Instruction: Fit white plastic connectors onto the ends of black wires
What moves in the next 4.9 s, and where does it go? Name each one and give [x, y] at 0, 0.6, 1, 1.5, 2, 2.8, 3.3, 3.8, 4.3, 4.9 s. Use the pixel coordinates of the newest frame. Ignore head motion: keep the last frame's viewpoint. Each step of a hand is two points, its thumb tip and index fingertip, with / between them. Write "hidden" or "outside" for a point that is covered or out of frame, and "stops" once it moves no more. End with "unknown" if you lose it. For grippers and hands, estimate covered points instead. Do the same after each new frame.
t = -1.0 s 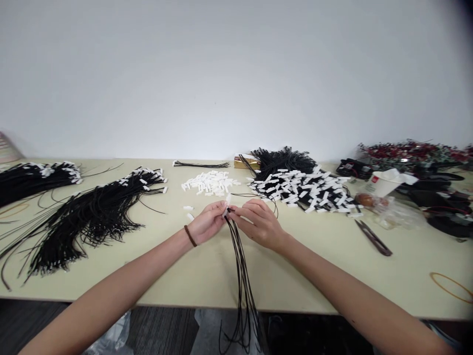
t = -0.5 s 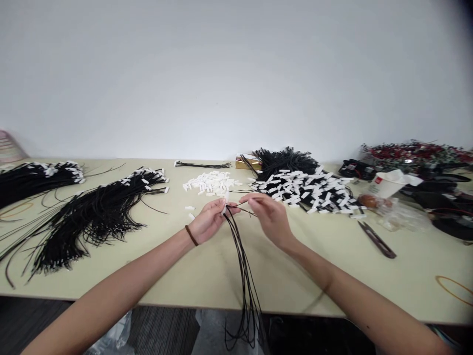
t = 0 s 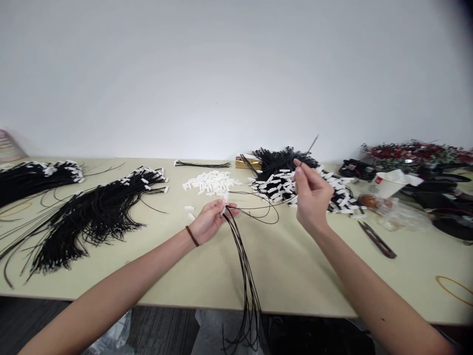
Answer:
left hand: [228, 201]/[227, 205] [225, 198]/[230, 203] [224, 196]/[229, 201] [224, 196]/[230, 201] [229, 201]/[233, 207] [232, 205]/[235, 211] [236, 210]/[238, 217] [238, 213]/[239, 220] [234, 205]/[234, 212] [235, 206]/[233, 214]

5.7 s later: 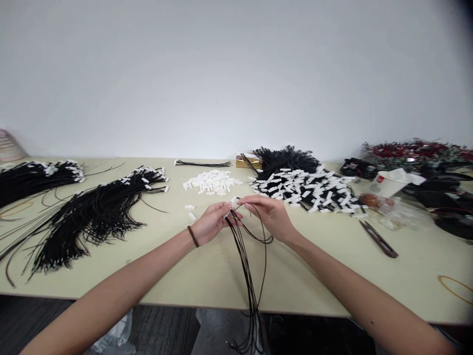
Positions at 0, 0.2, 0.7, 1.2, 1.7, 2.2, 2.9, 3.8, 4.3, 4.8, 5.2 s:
left hand: [234, 204]/[236, 211] [233, 203]/[234, 209] [231, 200]/[233, 208] [227, 198]/[228, 205] [231, 202]/[231, 208] [233, 204]/[232, 211] [234, 204]/[233, 212] [237, 208]/[236, 216] [240, 212]/[239, 220] [235, 204]/[233, 212] [231, 201]/[231, 208]
right hand: [248, 206]/[240, 204] [256, 197]/[249, 196] [289, 178]/[278, 186] [317, 164]/[302, 163] [264, 191]/[262, 189] [255, 201]/[254, 205] [252, 206]/[255, 215] [251, 205]/[255, 215] [249, 209]/[252, 218] [243, 215]/[239, 206] [243, 219]/[235, 204]

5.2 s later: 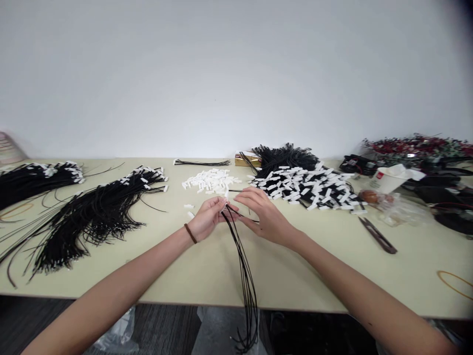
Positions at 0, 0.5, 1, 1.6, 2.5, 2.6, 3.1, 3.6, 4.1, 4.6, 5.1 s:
left hand: [229, 200]/[230, 206] [229, 199]/[231, 204] [229, 199]/[231, 206] [229, 201]/[231, 208] [227, 200]/[229, 206] [226, 199]/[229, 206] [226, 199]/[229, 206] [229, 201]/[228, 208] [237, 209]/[235, 217] [237, 210]/[235, 218] [233, 203]/[230, 210]
right hand: [241, 217]/[233, 203] [239, 220]/[232, 218] [243, 214]/[234, 212] [287, 172]/[283, 169] [253, 206]/[250, 209] [253, 206]/[250, 209] [253, 206]/[250, 208] [258, 197]/[255, 199] [248, 210]/[250, 216] [247, 211]/[250, 218] [239, 223]/[230, 225]

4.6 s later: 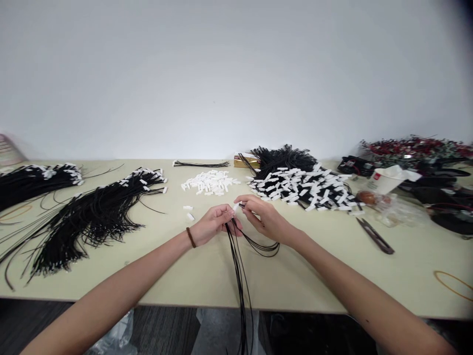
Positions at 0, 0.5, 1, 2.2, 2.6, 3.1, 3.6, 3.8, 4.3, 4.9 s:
left hand: [235, 211]/[234, 220] [231, 205]/[229, 212] [231, 204]/[230, 212] [230, 203]/[231, 211] [231, 204]/[229, 210] [232, 206]/[229, 212] [237, 214]/[235, 219] [238, 214]/[236, 220] [230, 204]/[227, 209] [231, 206]/[227, 209]
right hand: [246, 212]/[248, 219] [238, 225]/[229, 227] [280, 176]/[274, 178] [250, 202]/[254, 212] [248, 203]/[254, 215] [248, 203]/[253, 215] [245, 210]/[248, 219] [246, 210]/[249, 218] [239, 219]/[230, 216] [233, 220]/[226, 222]

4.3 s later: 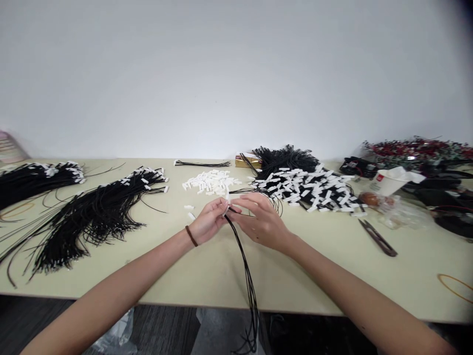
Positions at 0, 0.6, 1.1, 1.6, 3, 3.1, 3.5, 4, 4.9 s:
left hand: [231, 204]/[228, 209] [233, 206]/[229, 209] [229, 202]/[227, 206] [229, 202]/[226, 208] [232, 206]/[230, 212] [233, 207]/[232, 214] [237, 211]/[236, 219] [235, 208]/[235, 215] [235, 206]/[231, 212]
right hand: [240, 219]/[232, 216] [235, 220]/[228, 222] [264, 188]/[259, 191] [271, 185]/[265, 179] [252, 209]/[253, 216] [249, 211]/[250, 217] [244, 215]/[247, 224] [243, 211]/[242, 216] [234, 222]/[229, 225]

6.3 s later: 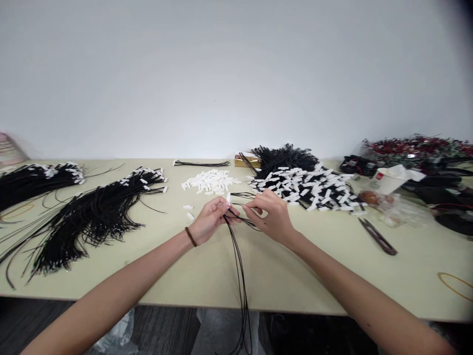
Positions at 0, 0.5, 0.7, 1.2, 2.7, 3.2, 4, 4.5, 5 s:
right hand: [246, 206]/[249, 214] [247, 207]/[249, 216] [247, 206]/[251, 217] [245, 207]/[250, 220] [255, 197]/[250, 197] [262, 195]/[258, 196] [251, 206]/[250, 211] [248, 207]/[248, 209] [246, 207]/[247, 213]

